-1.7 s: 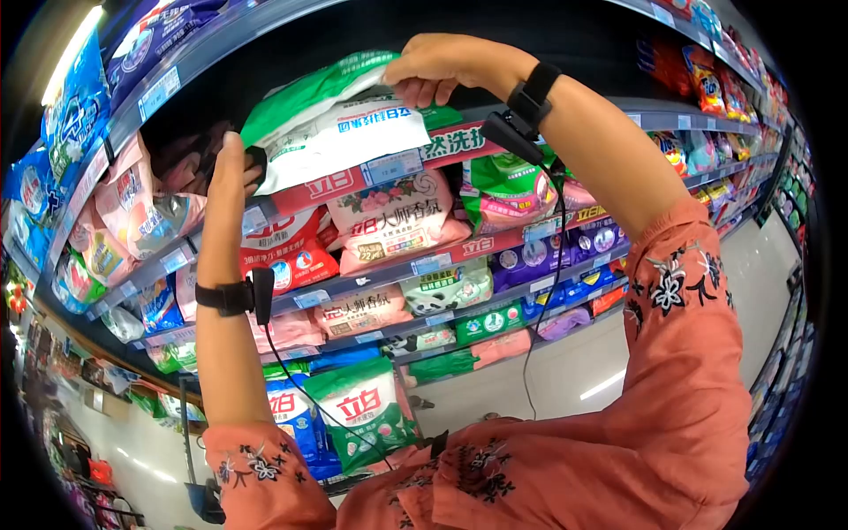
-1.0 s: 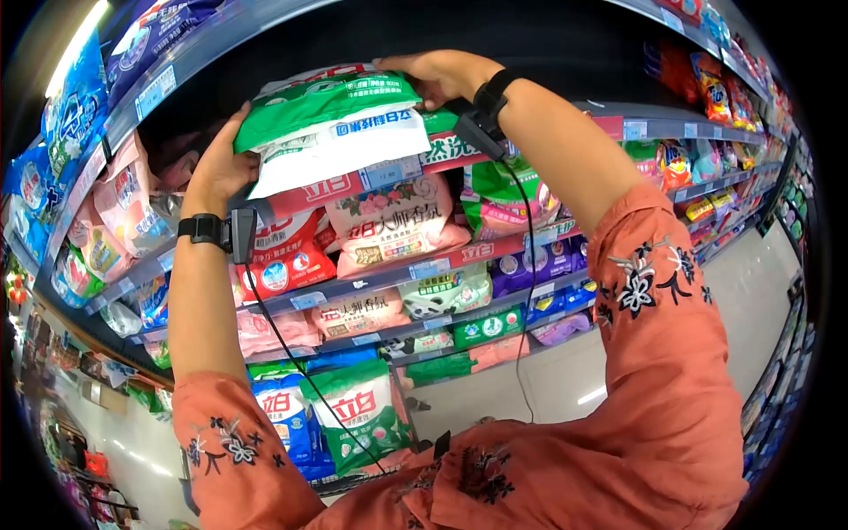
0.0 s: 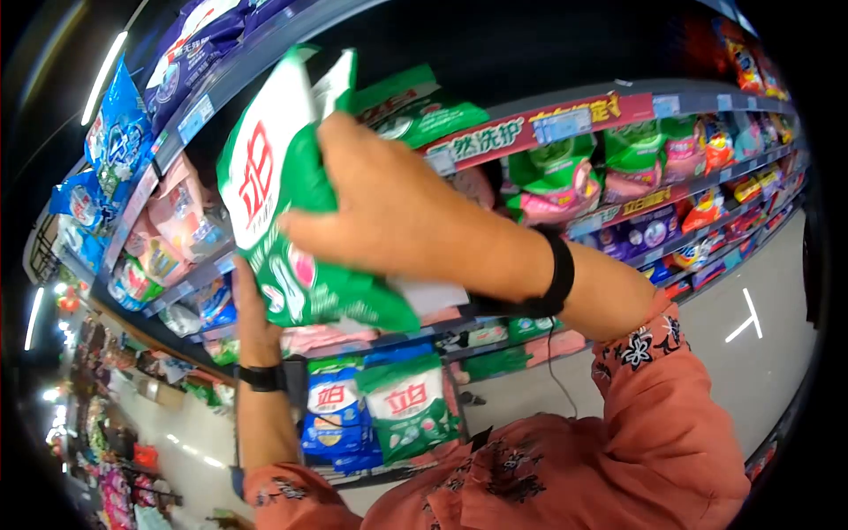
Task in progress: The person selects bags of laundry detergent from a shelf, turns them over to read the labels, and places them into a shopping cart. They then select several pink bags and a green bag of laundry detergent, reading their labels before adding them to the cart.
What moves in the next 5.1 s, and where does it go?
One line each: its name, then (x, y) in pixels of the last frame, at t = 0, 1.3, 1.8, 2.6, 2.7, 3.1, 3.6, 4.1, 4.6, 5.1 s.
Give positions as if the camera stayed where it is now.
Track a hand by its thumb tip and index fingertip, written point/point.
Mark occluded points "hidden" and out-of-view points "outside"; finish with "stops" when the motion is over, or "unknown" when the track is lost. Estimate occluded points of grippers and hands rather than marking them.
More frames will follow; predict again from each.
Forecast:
green and white detergent bag: (298, 199) (380, 400) (392, 401) stops
green and white detergent bag: (408, 110) (408, 110) (408, 110) (408, 110) (408, 110) (408, 110) (380, 130) (363, 148) (381, 156) (384, 184)
left hand: (242, 257)/(277, 236) (355, 408)/(355, 404) (379, 416)/(352, 408) (343, 510)/(334, 510) (358, 494)/(348, 491) (381, 388)/(378, 376) (378, 371)/(378, 361) (355, 352)/(366, 343) (271, 207)/(316, 196) (316, 269)/(322, 239)
right hand: (299, 221)/(339, 167) (417, 399)/(417, 387) (424, 399)/(430, 393) (425, 395)/(433, 399) (422, 392)/(432, 393) (389, 154)/(395, 154) (456, 106)/(454, 95) (418, 101)/(413, 98) (453, 107)/(466, 122) (454, 145)/(443, 157)

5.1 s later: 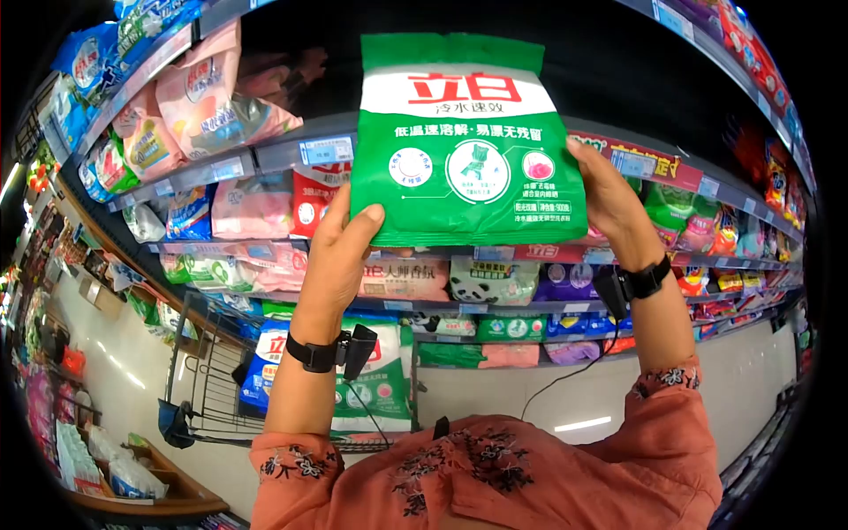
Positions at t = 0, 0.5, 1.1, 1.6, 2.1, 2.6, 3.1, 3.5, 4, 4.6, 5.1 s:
green and white detergent bag: (466, 143) (403, 219) (332, 335) (378, 375) (347, 369) (346, 371) (345, 371) (345, 373) (335, 376) stops
left hand: (380, 206)/(387, 174) (340, 286)/(331, 250) (297, 384)/(284, 360) (349, 406)/(346, 391) (315, 391)/(306, 376) (333, 403)/(313, 381) (319, 409)/(303, 391) (232, 447)/(223, 437) (304, 410)/(300, 395) (343, 407)/(337, 393) (341, 412)/(334, 397)
right hand: (566, 140)/(540, 145) (486, 224)/(472, 193) (388, 344)/(378, 333) (423, 376)/(419, 373) (388, 376)/(389, 378) (387, 381)/(396, 385) (390, 382)/(397, 388) (384, 382)/(393, 386) (384, 373)/(402, 377) (296, 313)/(294, 267) (321, 306)/(317, 276)

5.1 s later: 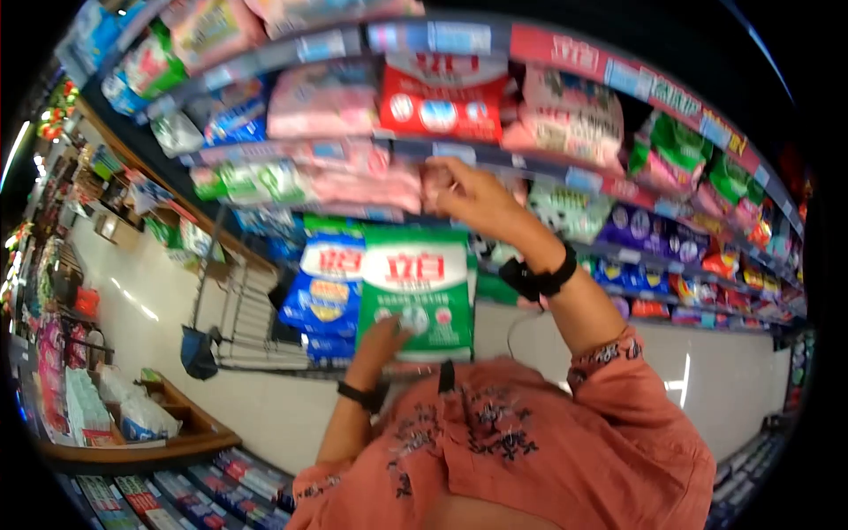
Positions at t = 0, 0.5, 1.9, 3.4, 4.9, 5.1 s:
green and white detergent bag: (415, 291) (438, 285) (459, 292) (401, 281) stops
pink detergent bag: (325, 11) hidden hidden outside (352, 245) (375, 280)
left hand: (410, 333)/(400, 317) (400, 336)/(378, 307) (416, 323)/(401, 297) (296, 269)/(295, 256) (288, 276)/(322, 270) (329, 299)/(344, 291)
right hand: (434, 199)/(428, 166) (461, 319)/(461, 310) (488, 330)/(488, 325) outside (398, 210)/(393, 228) (412, 252)/(408, 263)

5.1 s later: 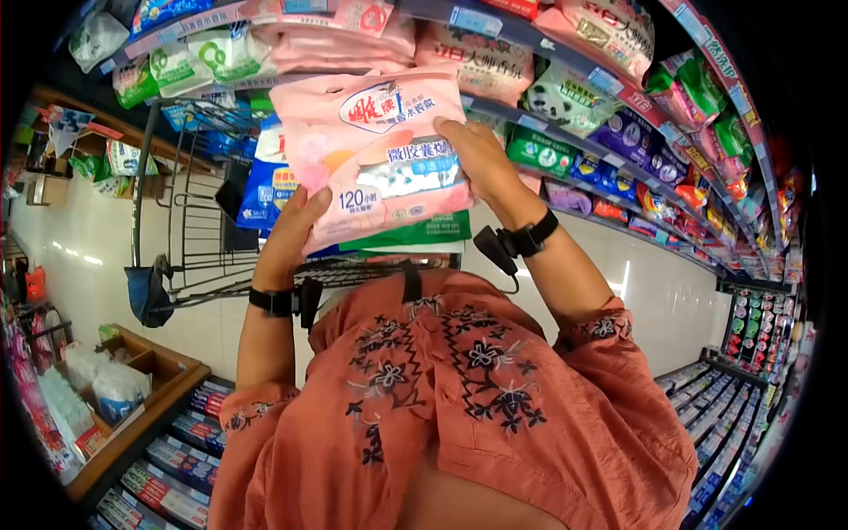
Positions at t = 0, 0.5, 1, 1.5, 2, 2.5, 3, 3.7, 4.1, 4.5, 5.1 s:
pink detergent bag: (378, 159) (388, 181) (390, 172) (385, 178) stops
left hand: (324, 189)/(334, 177) (347, 199)/(348, 186) (346, 209)/(346, 198) (353, 207)/(350, 182) (351, 209)/(354, 193) (352, 208)/(355, 189) (351, 207)/(353, 193) (352, 208)/(356, 194) (352, 206)/(357, 190) (352, 207)/(358, 188) (354, 206)/(357, 182)
right hand: (438, 123)/(428, 137) (433, 152)/(423, 160) (429, 212)/(425, 175) (424, 73)/(428, 41) outside outside outside outside outside stops

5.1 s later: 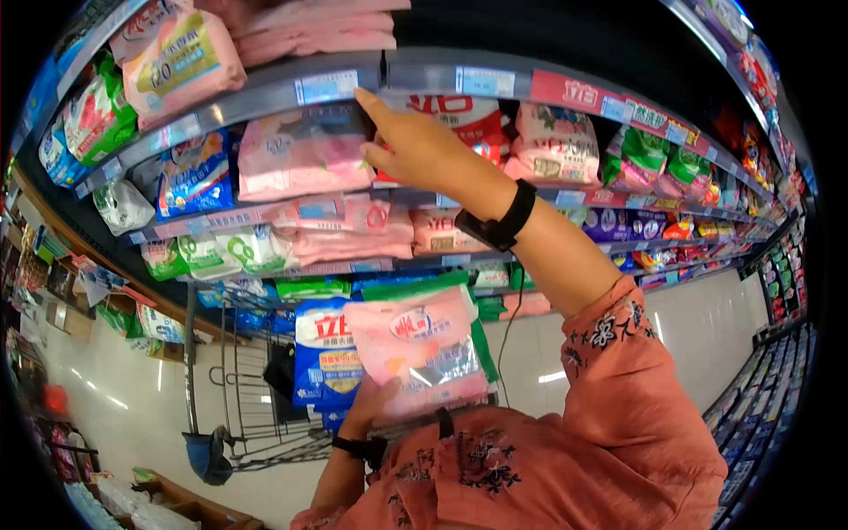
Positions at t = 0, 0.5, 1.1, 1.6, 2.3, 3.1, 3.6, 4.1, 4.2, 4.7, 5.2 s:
pink detergent bag: (417, 351) (420, 353) (432, 358) (450, 354) (457, 354) (413, 377) (418, 376) (421, 379) stops
left hand: (398, 378)/(395, 357) (397, 377)/(392, 367) (398, 375)/(391, 377) (421, 384)/(408, 385) (447, 378)/(441, 359) (451, 402)/(448, 384) (468, 401)/(461, 381) (377, 432)/(391, 424) (370, 433)/(390, 424) (394, 432)/(405, 426) (398, 426)/(398, 414)
right hand: (370, 148)/(365, 100) (483, 327)/(489, 334) (468, 356)/(465, 362) (494, 344)/(493, 341) (477, 358)/(460, 339) (464, 400)/(464, 409) (465, 382)/(459, 390) (471, 379)/(465, 377) stops

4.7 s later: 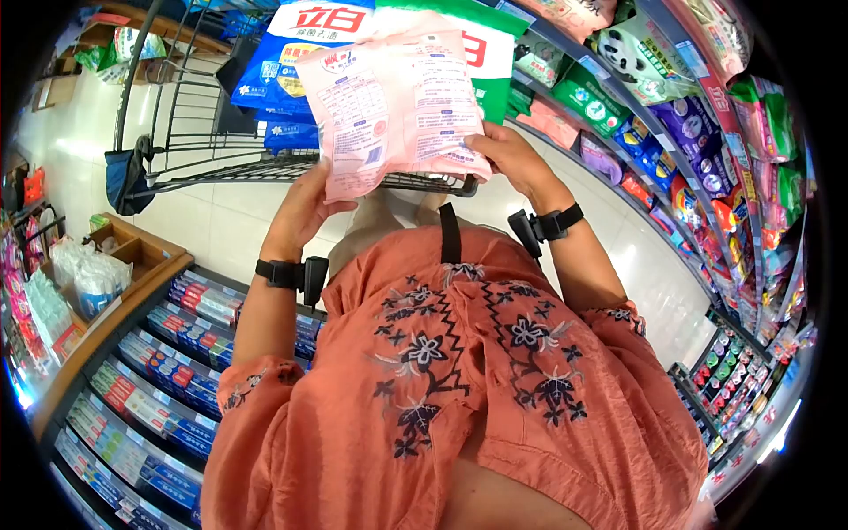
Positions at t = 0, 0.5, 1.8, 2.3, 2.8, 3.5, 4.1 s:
pink detergent bag: (394, 113) (397, 110) (397, 91) (310, 48) (353, 58) (345, 62) (308, 47)
left hand: (329, 163)/(349, 162) (336, 155)/(346, 141) (328, 137)/(346, 125) (231, 38)/(252, 24) (396, 95)/(396, 73) (291, 46)/(287, 57) (311, 79)/(298, 36)
right hand: (467, 136)/(460, 134) (473, 140)/(465, 136) (452, 118)/(438, 104) (390, 132)/(381, 138) (437, 68)/(416, 87) (393, 104)/(388, 79) (398, 94)/(403, 96)

